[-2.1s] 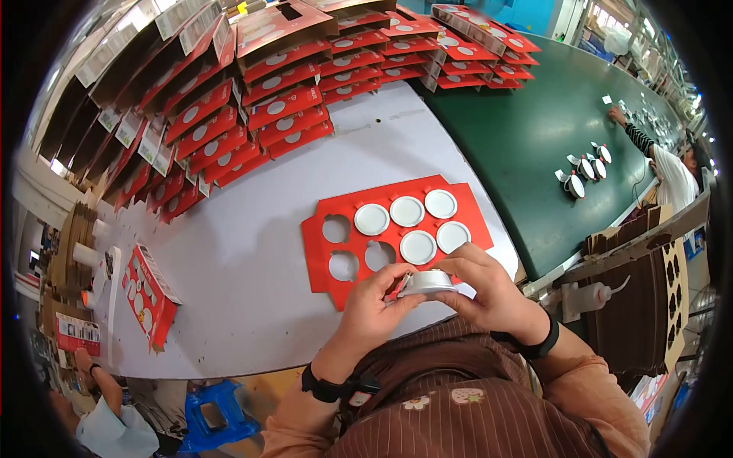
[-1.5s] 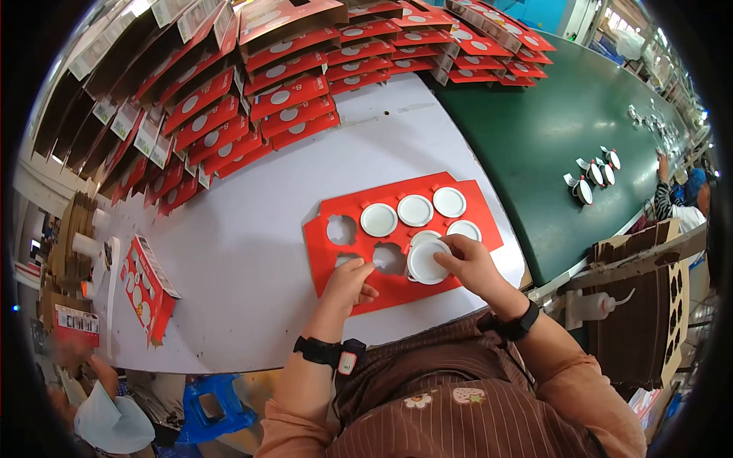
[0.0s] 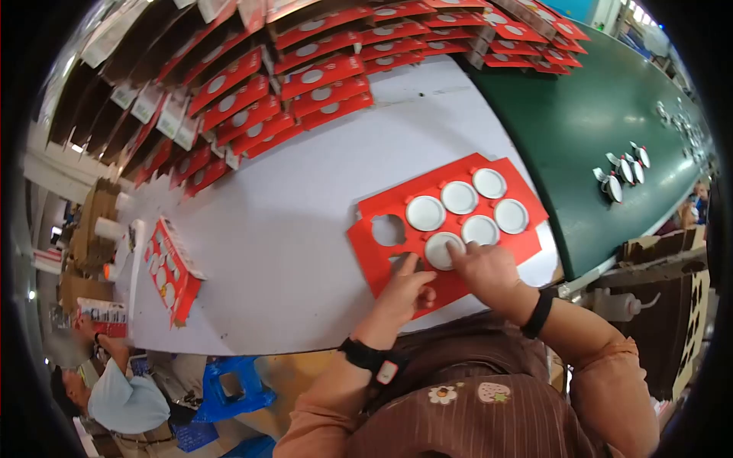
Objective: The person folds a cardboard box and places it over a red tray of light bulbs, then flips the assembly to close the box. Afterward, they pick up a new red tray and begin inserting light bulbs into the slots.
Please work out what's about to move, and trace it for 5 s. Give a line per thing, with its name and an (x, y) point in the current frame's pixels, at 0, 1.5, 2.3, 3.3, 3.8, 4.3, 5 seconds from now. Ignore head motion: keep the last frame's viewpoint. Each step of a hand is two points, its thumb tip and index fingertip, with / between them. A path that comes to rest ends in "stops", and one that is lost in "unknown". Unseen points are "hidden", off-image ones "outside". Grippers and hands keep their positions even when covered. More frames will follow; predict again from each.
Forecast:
red cardboard tray: (449, 229) (442, 209) (442, 209) (442, 209) (442, 209) (449, 211) (469, 231)
white round light bulb: (444, 251) (437, 234) stops
white round light bulb: (614, 189) (546, 220) (483, 354) (465, 298) (450, 296) (462, 241) (428, 249)
left hand: (432, 273)/(423, 253) (486, 255)/(485, 213) (471, 335)/(474, 255) (451, 296)/(452, 267) (442, 290)/(437, 262) (361, 211)/(341, 205) (400, 256)/(408, 244)
right hand: (466, 266)/(458, 249) (530, 224)/(544, 201) (496, 310)/(494, 303) (490, 278)/(484, 257) (465, 287)/(469, 275) (479, 232)/(476, 231) (442, 242)/(446, 234)

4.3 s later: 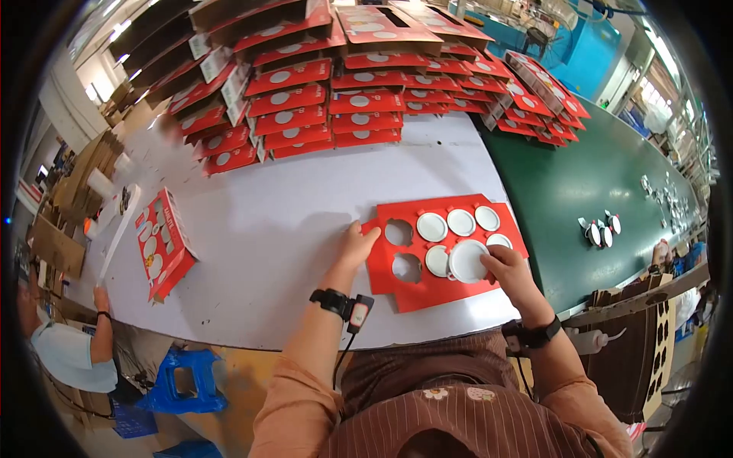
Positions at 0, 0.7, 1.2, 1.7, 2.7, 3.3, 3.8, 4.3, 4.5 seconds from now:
red cardboard tray: (444, 247) (462, 264) (463, 267) (462, 269) (465, 269) (452, 234) stops
white round light bulb: (468, 261) (435, 269) (433, 277) (427, 284) (428, 284) (408, 241) stops
white round light bulb: (594, 235) (594, 235) (594, 235) (594, 235) (594, 235) (594, 235) (579, 233) (548, 232) (515, 258)
left hand: (375, 228)/(355, 221) (408, 272)/(413, 264) (414, 282)/(419, 270) (415, 287)/(418, 276) (417, 286)/(418, 278) (394, 245)/(395, 231) (329, 242)/(323, 237) (453, 263)/(456, 244) (495, 272)/(498, 242)
right hand: (482, 257)/(477, 257) (448, 263)/(450, 258) (445, 269)/(445, 262) (437, 273)/(443, 269) (442, 292)/(455, 287) (574, 245)/(579, 248) (578, 233)/(587, 238) (548, 238)/(556, 228) (511, 271)/(524, 243)

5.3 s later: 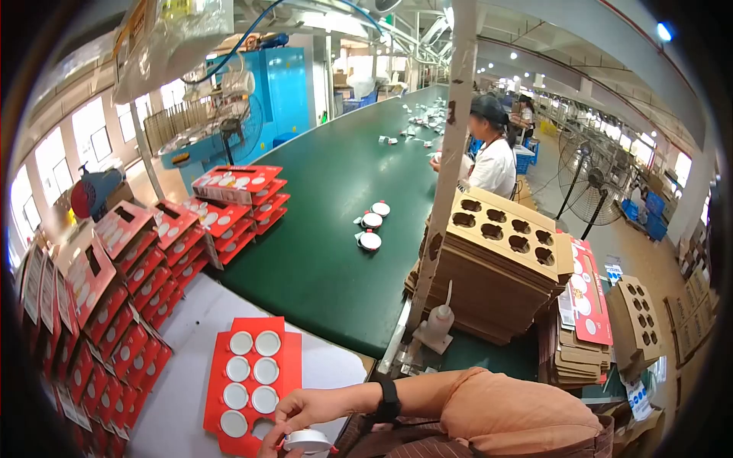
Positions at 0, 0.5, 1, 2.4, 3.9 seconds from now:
white round light bulb: (307, 441) (317, 444) (326, 456) (259, 423) (268, 430)
left hand: (291, 446)/(277, 425) (301, 447)/(275, 418) outside/(286, 427) (254, 450)/(254, 443) (273, 445)/(270, 434)
right hand: (285, 432)/(286, 434) (300, 430)/(292, 427) (312, 449)/(320, 449) (263, 415)/(262, 403) (288, 420)/(270, 412)

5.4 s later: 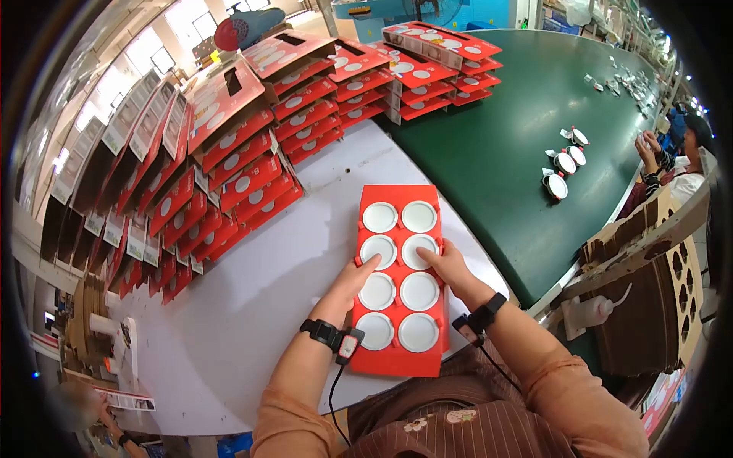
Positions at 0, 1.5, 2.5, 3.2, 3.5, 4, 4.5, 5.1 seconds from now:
red cardboard tray: (399, 275) (393, 309) (392, 323) (390, 307) (395, 316) (405, 338) (408, 329) (409, 340)
white round light bulb: (419, 291) (423, 356) (425, 341) (424, 321) (425, 326) (433, 359) (431, 358) (427, 363)
white round light bulb: (373, 331) (389, 397) (396, 388) (400, 396) (402, 400) (404, 404) (407, 392) (400, 397)
white round light bulb: (418, 332) (438, 376) (440, 373) (443, 378) stops
red printed Xanlite box: (441, 41) (441, 41) (441, 41) (435, 38) (453, 37) (393, 170) (364, 188) (344, 202)
left hand: (378, 257)/(376, 257) (353, 285)/(336, 263) (347, 269)/(339, 258) (347, 270)/(340, 264) (350, 265)/(345, 260) (356, 282)/(348, 270) (357, 283)/(351, 266) (358, 289)/(361, 286)
right hand: (420, 250)/(432, 244) (398, 239)/(400, 235) (423, 202)/(426, 190) (476, 66)/(471, 60) (493, 48)/(485, 37) (384, 210)/(377, 202) (343, 236)/(343, 235) (345, 274)/(341, 272)

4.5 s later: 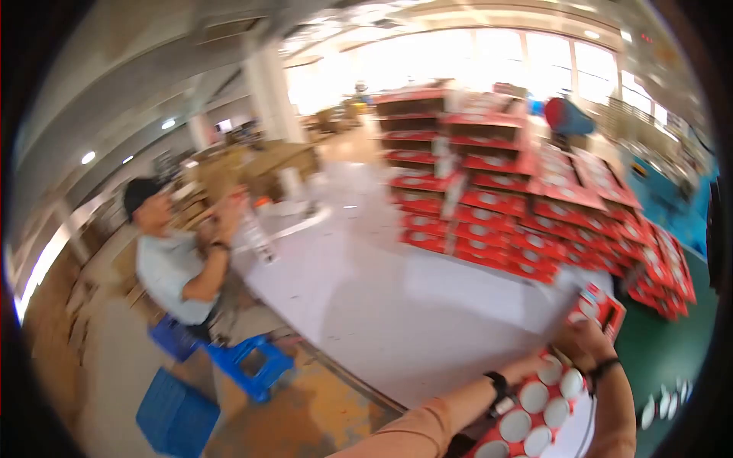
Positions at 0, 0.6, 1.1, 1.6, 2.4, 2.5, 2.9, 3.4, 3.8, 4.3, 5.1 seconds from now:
red cardboard tray: (538, 414) (539, 419) (533, 410) (543, 401) (551, 389) (552, 389) (540, 393) (524, 389) (522, 389) (506, 392) (508, 391)
white round light bulb: (538, 440) (541, 438) (536, 432) (544, 422) (555, 408) (555, 409) (540, 413) (519, 409) (518, 411) (493, 412) (497, 411)
white round light bulb: (493, 451) (495, 449) (483, 442) (495, 435) (508, 420) (509, 421) (492, 417) (478, 395) (477, 394) (462, 379) (470, 373)
white round light bulb: outside outside outside (520, 451) (532, 438) (532, 438) (512, 439) (489, 425) (487, 426) (460, 415) (468, 418)
red printed Xanlite box: (596, 314) (583, 311) (585, 327) (589, 323) (593, 323) (592, 323) (591, 330) (590, 340) (580, 346) (576, 369) (571, 376)
left hand: (549, 361)/(550, 350) (551, 364)/(548, 365) (534, 370)/(522, 362) (542, 364)/(540, 361) (546, 354)/(540, 344) (548, 356)/(543, 348) (545, 359)/(541, 353) (488, 367)/(480, 351) (472, 404)/(457, 389) (467, 387)/(443, 358) (497, 408)/(514, 385)
right hand: (572, 328)/(572, 328) (557, 349)/(554, 346) (595, 366)/(596, 361) (579, 385)/(571, 394) (589, 377)/(588, 380) (589, 377)/(586, 382) (576, 387)/(575, 395) (593, 369)/(593, 367) (575, 370)/(581, 375) (568, 390)/(571, 394) (618, 370)/(618, 367)

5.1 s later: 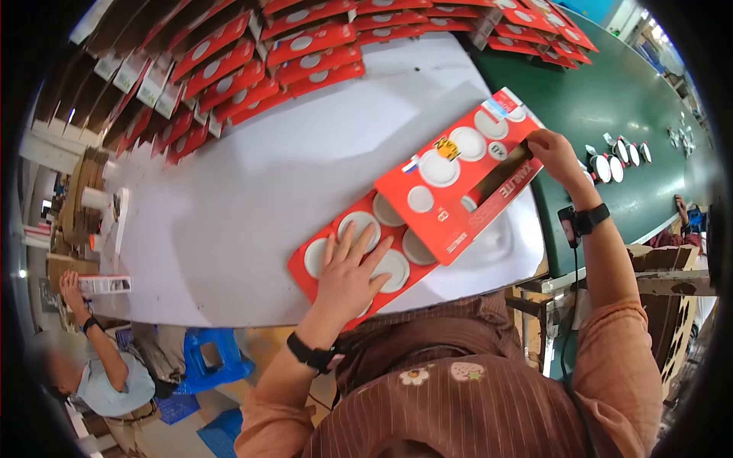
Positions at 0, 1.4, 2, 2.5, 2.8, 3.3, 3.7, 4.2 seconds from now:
red cardboard tray: (387, 238) (429, 244) (354, 284) (360, 278) (361, 275) (355, 272) (353, 269) hidden
red printed Xanlite box: (464, 172) (429, 219) (402, 237) (395, 234) (395, 228) (395, 231) (400, 225) (369, 259)
left hand: (384, 275)/(383, 238) (340, 251)/(347, 245) (345, 276)/(337, 265) (339, 274)/(334, 261) (335, 274)/(330, 262) (326, 268)/(323, 257) (325, 271)/(324, 258) (283, 305)/(316, 287)
right hand: (530, 145)/(528, 139) (499, 168)/(498, 161) (496, 209)/(497, 183) (472, 196)/(484, 168) (467, 184)/(477, 158) (470, 190)/(480, 168) (497, 157)/(490, 152) (468, 181)/(456, 178)

